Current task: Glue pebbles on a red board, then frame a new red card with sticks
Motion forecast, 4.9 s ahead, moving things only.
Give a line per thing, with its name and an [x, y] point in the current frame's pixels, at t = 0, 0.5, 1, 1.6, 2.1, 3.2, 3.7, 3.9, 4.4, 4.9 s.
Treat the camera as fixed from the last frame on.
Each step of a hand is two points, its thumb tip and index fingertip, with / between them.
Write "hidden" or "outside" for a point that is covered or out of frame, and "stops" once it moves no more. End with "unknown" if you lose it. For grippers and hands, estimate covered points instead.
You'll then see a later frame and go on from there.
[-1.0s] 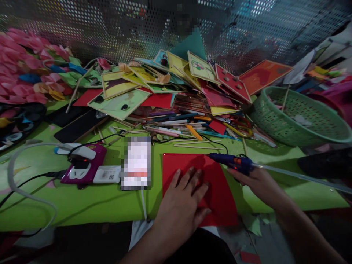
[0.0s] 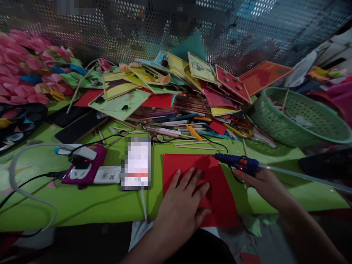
blue hot glue gun: [248, 164] [248, 164] [247, 164] [250, 165] [246, 164] [248, 162] [262, 162] [267, 162] [279, 162] [284, 163]
left hand: [211, 210]/[210, 183] [211, 209]/[210, 183] [210, 209]/[210, 183] [211, 210]/[211, 184] [211, 209]/[210, 183] [210, 209]/[210, 184] [207, 206]/[209, 182] [203, 204]/[210, 183] [201, 204]/[210, 183] [212, 212]/[215, 183]

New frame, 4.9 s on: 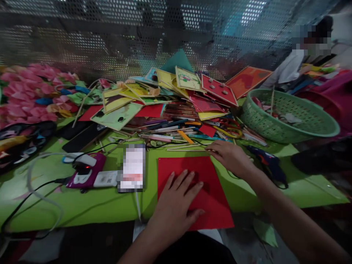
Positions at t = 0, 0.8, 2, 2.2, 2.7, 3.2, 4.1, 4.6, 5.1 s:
thin wooden stick: [189, 150] [189, 156] [185, 159] stops
left hand: [202, 210]/[204, 183] [183, 185]/[186, 173] [177, 182]/[175, 169] [175, 179]/[172, 162] stops
right hand: [211, 150]/[206, 152] [211, 157]/[208, 156] [210, 159]/[202, 157] [210, 157]/[201, 157] [207, 155]/[202, 154] [212, 150]/[206, 150] [208, 163]/[198, 156] [207, 165]/[198, 157] [205, 166]/[198, 157]

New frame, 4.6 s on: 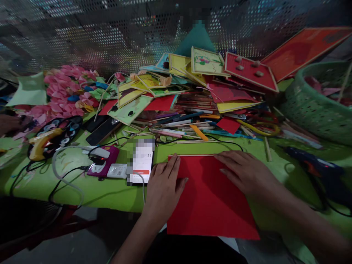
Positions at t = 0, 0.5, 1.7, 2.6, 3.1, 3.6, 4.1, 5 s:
plain red card: [208, 194] [208, 194] [201, 184] [199, 181] [200, 181] [200, 181] [200, 180] [204, 180]
right hand: [223, 167]/[213, 157] [220, 168]/[213, 156] [208, 168]/[206, 154] [208, 168]/[206, 153] [208, 168]/[205, 153] [208, 168]/[206, 153] [208, 167]/[206, 153] [213, 161]/[217, 155]

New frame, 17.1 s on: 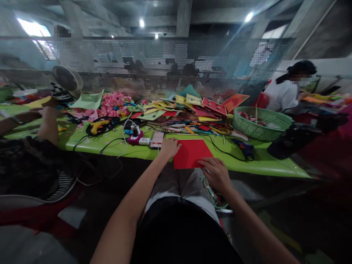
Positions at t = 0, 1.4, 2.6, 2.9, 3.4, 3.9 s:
thin wooden stick: [189, 139] [177, 149] [175, 151] stops

